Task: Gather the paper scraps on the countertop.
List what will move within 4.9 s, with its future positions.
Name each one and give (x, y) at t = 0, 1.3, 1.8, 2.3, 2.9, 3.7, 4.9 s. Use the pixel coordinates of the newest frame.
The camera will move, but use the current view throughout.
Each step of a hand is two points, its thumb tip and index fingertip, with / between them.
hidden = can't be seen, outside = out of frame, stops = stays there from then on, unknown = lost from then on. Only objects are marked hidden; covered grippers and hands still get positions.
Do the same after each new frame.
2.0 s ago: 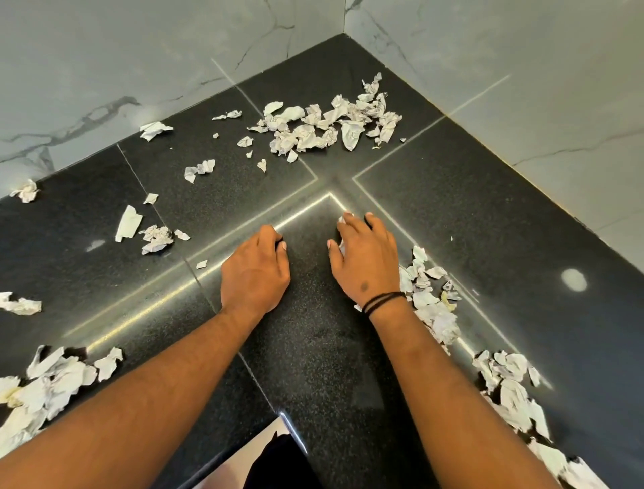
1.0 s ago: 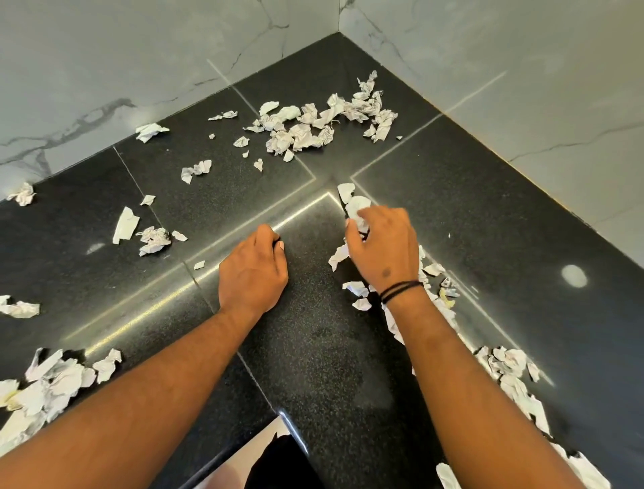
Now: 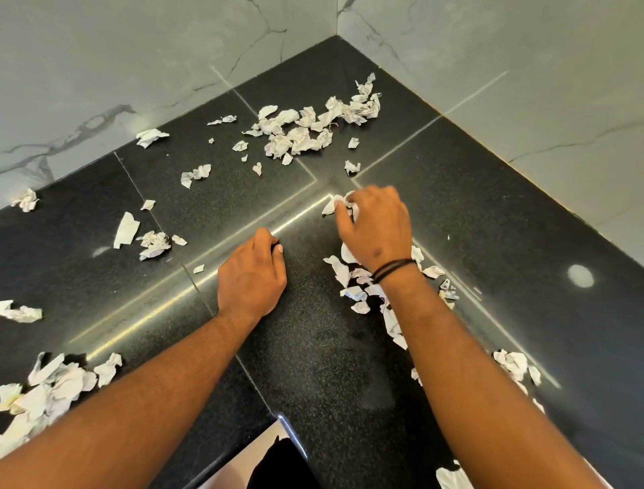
right hand: (341, 199)/(352, 208) (300, 182)/(310, 155) (308, 219)/(314, 214) (299, 205)/(313, 180) (273, 187)/(272, 153) (313, 208)/(301, 201) (310, 164)/(322, 141)

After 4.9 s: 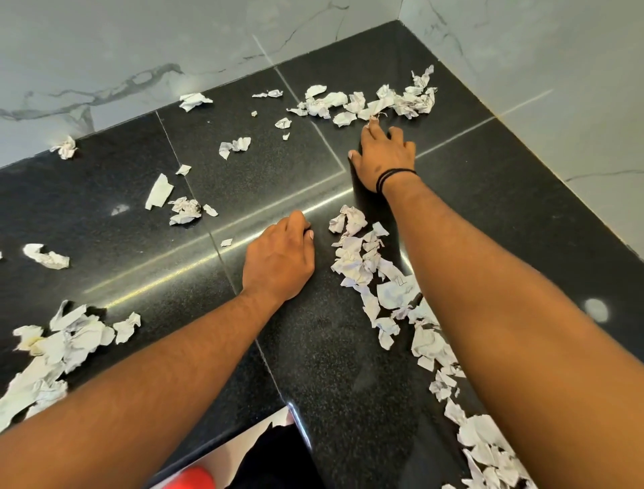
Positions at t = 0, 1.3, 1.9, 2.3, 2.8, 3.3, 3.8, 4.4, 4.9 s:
right hand: (353, 153)/(369, 130) (361, 201)/(357, 205) (351, 169)/(354, 163) (360, 154)/(369, 145) (360, 165)/(366, 154) (386, 137)/(404, 124) (363, 189)/(378, 164) (396, 130)/(411, 105) (376, 192)/(382, 187)

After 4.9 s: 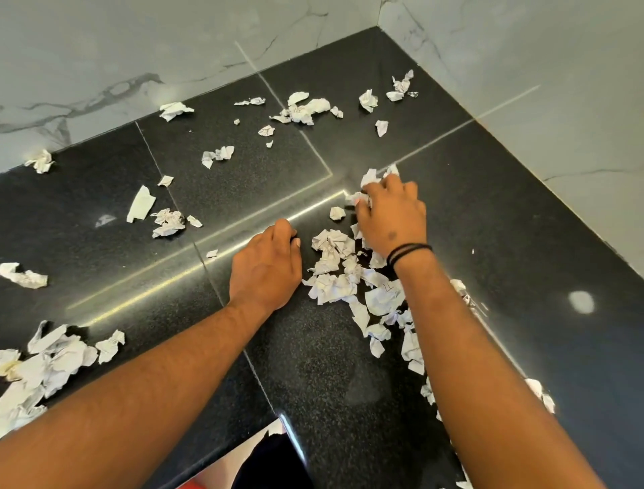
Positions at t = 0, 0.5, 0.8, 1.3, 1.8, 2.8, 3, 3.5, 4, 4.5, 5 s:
crumpled white paper ball: (368, 100) (368, 100) (368, 100) (369, 96) (344, 180) stops
left hand: (293, 239)/(286, 241) (293, 238)/(285, 242) (294, 238)/(286, 243) (294, 238)/(287, 243) (293, 239)/(285, 244) (293, 239)/(285, 242) (293, 239)/(285, 242) (293, 239)/(285, 242) (290, 238)/(284, 244) (309, 164)/(317, 153) (310, 163)/(318, 151)
right hand: (361, 197)/(367, 192) (359, 151)/(375, 130) (334, 200)/(343, 196) (349, 128)/(362, 104) (350, 207)/(341, 208) (370, 198)/(359, 201) (383, 160)/(380, 164) (373, 126)/(402, 107) (372, 167)/(386, 145) (374, 161)/(382, 153) (383, 114)/(404, 97)

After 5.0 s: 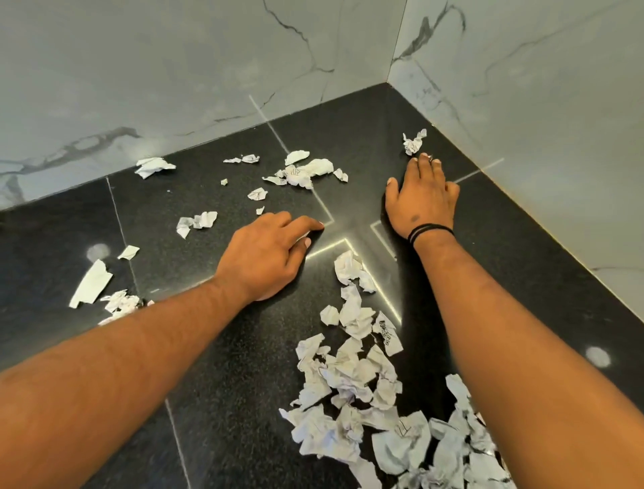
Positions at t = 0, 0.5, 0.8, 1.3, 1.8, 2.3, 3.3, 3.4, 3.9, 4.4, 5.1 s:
jagged crumpled paper scrap: (414, 142) (414, 142) (409, 141) (356, 241) hidden hidden hidden hidden hidden hidden hidden
wide crumpled paper scrap: (318, 167) (318, 167) (318, 167) (318, 167) (318, 167) (318, 167) (290, 194) (305, 198) hidden hidden hidden
left hand: (307, 237)/(317, 222) (307, 236)/(314, 227) (307, 236)/(314, 227) (307, 237)/(314, 227) (306, 237)/(312, 228) (307, 236)/(311, 227) (301, 243)/(300, 232) (302, 241)/(300, 236) (303, 241)/(298, 235) (307, 236)/(314, 226) (217, 246)/(219, 234)
right hand: (395, 180)/(418, 160) (390, 239)/(382, 234) (383, 170)/(413, 136) (365, 245)/(358, 240) (337, 195)/(336, 193) (338, 194)/(341, 171) (283, 202)/(285, 198) (300, 208)/(303, 203) (255, 196)/(264, 185) (340, 182)/(333, 172) (319, 204)/(331, 170)

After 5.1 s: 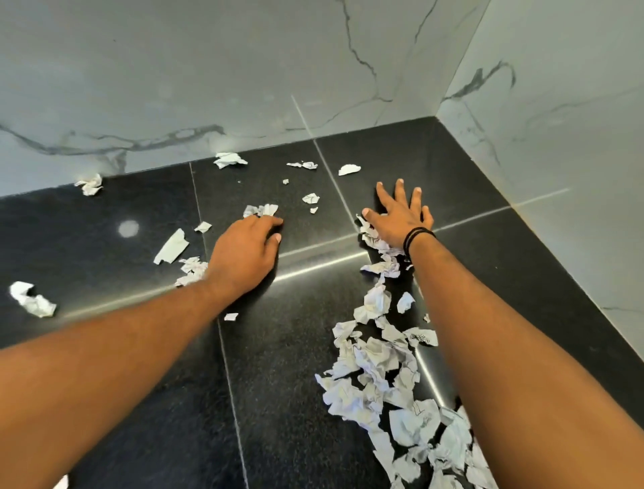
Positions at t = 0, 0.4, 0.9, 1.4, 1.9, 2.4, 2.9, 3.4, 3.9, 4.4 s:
oval white paper scrap: (349, 169) (349, 169) (349, 169) (349, 169) (349, 169) (357, 199) (353, 231) stops
thin twisted paper scrap: (303, 164) (303, 164) (303, 164) (302, 163) (306, 223) (311, 226) hidden hidden hidden hidden
small triangular paper scrap: (311, 199) (311, 199) (334, 230) hidden hidden hidden hidden hidden hidden hidden
left hand: (277, 233)/(278, 224) (275, 233)/(276, 229) (275, 233)/(276, 228) (276, 232)/(274, 230) (274, 233)/(274, 228) (274, 232)/(275, 227) (273, 233)/(269, 233) (276, 238)/(272, 232) (282, 236)/(277, 230) (137, 232)/(130, 258)
right hand: (364, 212)/(378, 185) (353, 208)/(361, 201) (323, 261)/(322, 227) (291, 188)/(296, 161) (314, 222)/(319, 229) (332, 224)/(341, 215) (285, 200)/(280, 179) (280, 251)/(277, 227) (267, 250)/(278, 226) (264, 249)/(270, 232)

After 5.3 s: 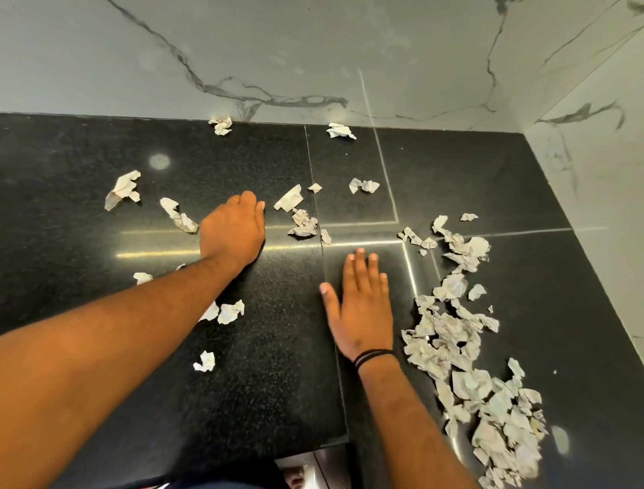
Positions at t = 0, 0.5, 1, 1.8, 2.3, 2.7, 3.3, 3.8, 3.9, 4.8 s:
flat rectangular paper scrap: (289, 198) (289, 198) (289, 198) (289, 198) (289, 198) (289, 198) (287, 196) (352, 207) (351, 207) hidden
crumpled printed paper scrap: (304, 224) (304, 224) (304, 224) (304, 224) (304, 224) (307, 221) (344, 219) (344, 219) (344, 219) hidden
folded white paper scrap: (340, 131) (340, 131) (340, 131) (339, 127) (361, 202) (378, 218) stops
twisted grey-white paper scrap: (363, 186) (363, 186) (369, 186) (396, 222) (415, 247) (415, 247) (415, 247) (415, 247) (415, 247) hidden
right hand: (327, 283)/(353, 253) (311, 261)/(333, 234) (326, 189)/(349, 171) (314, 161)/(334, 129) (351, 220)/(361, 203) (283, 245)/(291, 210) (275, 238)/(287, 206) (308, 232)/(333, 208) (298, 214)/(315, 188) (222, 148)/(224, 129)

